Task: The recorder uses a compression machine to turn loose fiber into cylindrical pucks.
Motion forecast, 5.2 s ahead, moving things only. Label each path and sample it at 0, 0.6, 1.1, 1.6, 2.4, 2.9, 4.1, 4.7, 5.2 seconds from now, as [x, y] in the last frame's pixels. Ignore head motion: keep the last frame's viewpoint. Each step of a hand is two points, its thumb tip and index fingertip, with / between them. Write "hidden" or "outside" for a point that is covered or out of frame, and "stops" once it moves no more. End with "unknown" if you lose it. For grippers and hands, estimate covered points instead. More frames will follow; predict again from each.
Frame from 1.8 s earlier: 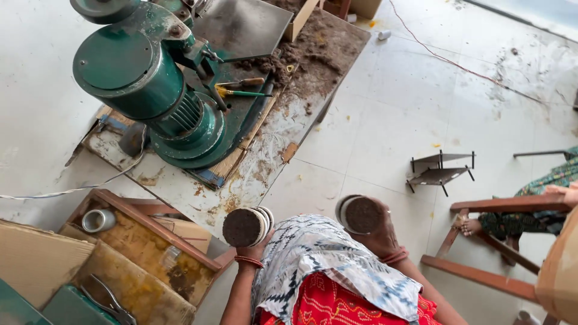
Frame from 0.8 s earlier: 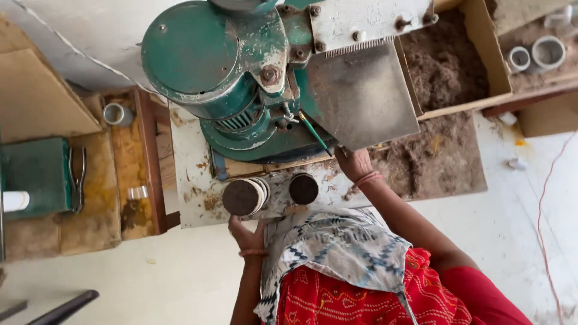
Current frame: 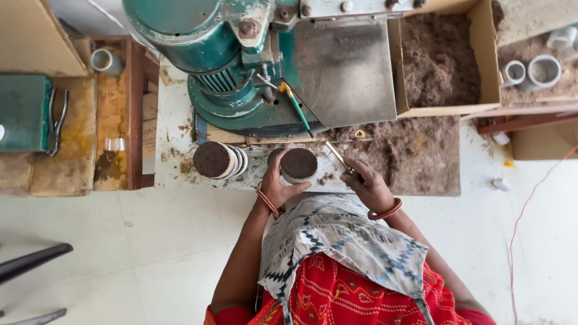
brown fiber puck in white ring: [298, 165] [292, 178] [306, 189] [339, 207] [348, 193] [349, 196] [349, 206] [338, 192] [317, 180]
small wooden-handled comb tool: [340, 158] [305, 208] [338, 202] [378, 160] [359, 199] [357, 195] [368, 157] [377, 164] [380, 176]
left hand: [308, 183]/[286, 147] [296, 203]/[282, 159] [298, 207]/[304, 170] [326, 224]/[329, 170] [332, 213]/[336, 165] [330, 216]/[333, 166] [320, 214]/[329, 166] [321, 197]/[323, 168] [311, 174]/[304, 161]
right hand: [344, 178]/[345, 160] [326, 211]/[319, 196] [338, 208]/[336, 191] [374, 177]/[373, 161] [367, 198]/[362, 184] [365, 196]/[361, 182] [366, 174]/[367, 157] [375, 175]/[378, 159] [382, 191]/[385, 175]

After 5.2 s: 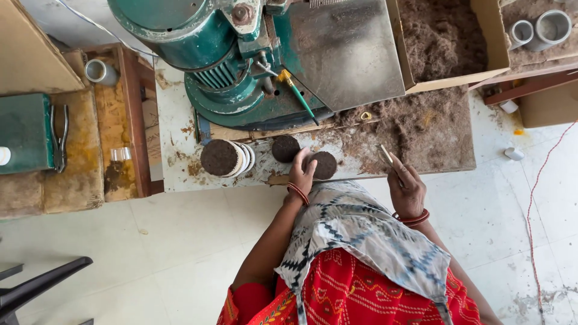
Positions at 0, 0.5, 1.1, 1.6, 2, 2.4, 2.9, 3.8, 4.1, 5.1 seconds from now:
brown fiber puck in white ring: [285, 149] [285, 147] [344, 146] [375, 175] [372, 162] [362, 163] [354, 162] [352, 156] [366, 179] [364, 185]
small wooden-handled comb tool: [387, 155] [384, 159] [358, 157] [387, 124] [364, 147] [361, 170] [352, 168] [358, 178] [371, 125] [363, 127]
left hand: [315, 161]/[307, 148] [300, 155]/[271, 136] [333, 159]/[324, 129] [353, 193]/[349, 144] [354, 190]/[351, 140] [348, 185]/[345, 140] [343, 184]/[340, 136] [339, 182]/[335, 135] [344, 193]/[345, 144] [340, 198]/[343, 149]
right hand: [390, 172]/[392, 155] [389, 172]/[390, 156] [373, 175]/[372, 153] [388, 152]/[391, 131] [377, 158]/[377, 141] [374, 173]/[372, 160] [368, 169]/[363, 156] [376, 167]/[378, 157] [379, 143]/[379, 126] [374, 152]/[373, 133]

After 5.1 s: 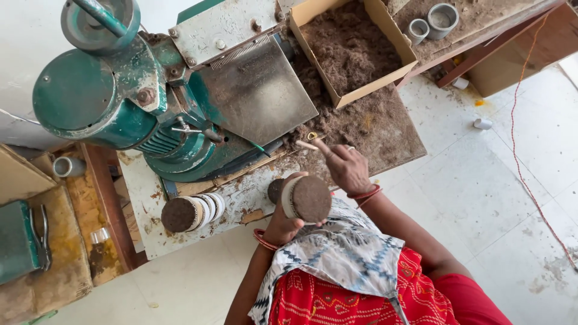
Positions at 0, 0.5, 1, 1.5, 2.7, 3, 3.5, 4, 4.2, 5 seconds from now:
brown fiber puck in white ring: [275, 190] [275, 190] [275, 190] [275, 190] [252, 197] [232, 205] [239, 203] stops
brown fiber puck in white ring: [308, 199] [309, 201] [299, 198] [260, 220] [271, 149] [275, 116] [273, 107] [316, 105] [337, 114] [321, 144]
small wooden-handled comb tool: [308, 145] [314, 142] [298, 156] [292, 147] hidden hidden hidden hidden hidden hidden
left hand: [297, 215]/[295, 170] [296, 219]/[295, 172] [291, 214]/[298, 179] [239, 223]/[253, 209] [271, 199]/[240, 189] [255, 209]/[224, 199] [139, 217]/[130, 208] outside outside outside
right hand: [327, 164]/[317, 148] [327, 162]/[320, 146] [319, 170]/[306, 155] [300, 160]/[290, 141] [272, 176]/[252, 131] [271, 139]/[256, 95] [269, 130]/[259, 96] [310, 110]/[311, 86] [328, 117]/[329, 99] [312, 154]/[305, 135]

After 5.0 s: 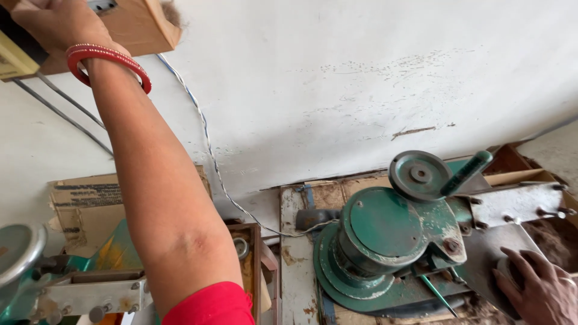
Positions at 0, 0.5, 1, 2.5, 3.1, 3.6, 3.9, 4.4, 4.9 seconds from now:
brown fiber puck in white ring: [516, 272] [503, 238] [493, 231] [465, 199] [474, 217] [460, 204] [460, 197] [477, 219] [453, 203]
left hand: outside [417, 151]/[395, 124] [415, 148]/[385, 141] [421, 155]/[411, 140] stops
right hand: [498, 279]/[492, 257] [490, 246]/[493, 219] [493, 262]/[516, 203] [473, 218]/[461, 180] [493, 241]/[470, 196] [471, 226]/[464, 187] [471, 210]/[455, 178] [497, 243]/[475, 198] [466, 221]/[458, 186]

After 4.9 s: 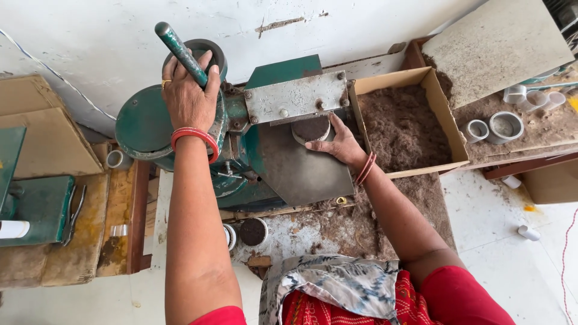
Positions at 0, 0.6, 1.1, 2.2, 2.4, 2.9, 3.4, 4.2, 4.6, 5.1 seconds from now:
right hand: [310, 145]/[329, 112] [311, 139]/[324, 108] [311, 154]/[324, 117] [312, 159]/[320, 120] [310, 146]/[321, 114] [311, 128]/[318, 103] [312, 160]/[321, 120] [319, 161]/[325, 122] [311, 156]/[322, 118] [307, 124]/[313, 100]

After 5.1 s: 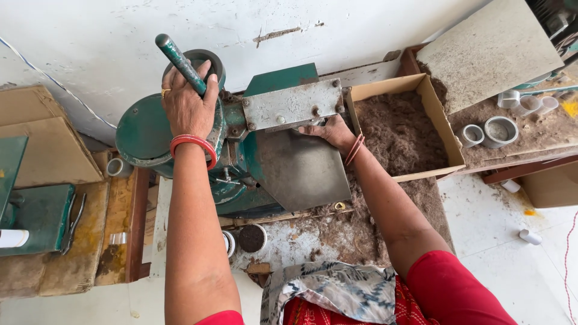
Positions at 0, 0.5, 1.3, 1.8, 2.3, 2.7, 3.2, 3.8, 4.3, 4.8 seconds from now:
brown fiber puck in white ring: [307, 127] [312, 144] [391, 164] [297, 235] [293, 231] stops
brown fiber puck in white ring: hidden hidden hidden hidden hidden [324, 157] [328, 156] [336, 151] [323, 132] [319, 120]
right hand: [302, 131]/[308, 107] [314, 168]/[322, 126] [369, 182]/[388, 160] [293, 254]/[304, 218] [214, 255]/[200, 232] [311, 173]/[307, 144] [319, 179]/[313, 142] [328, 178]/[347, 127] [319, 155]/[330, 114] [313, 134]/[327, 99]

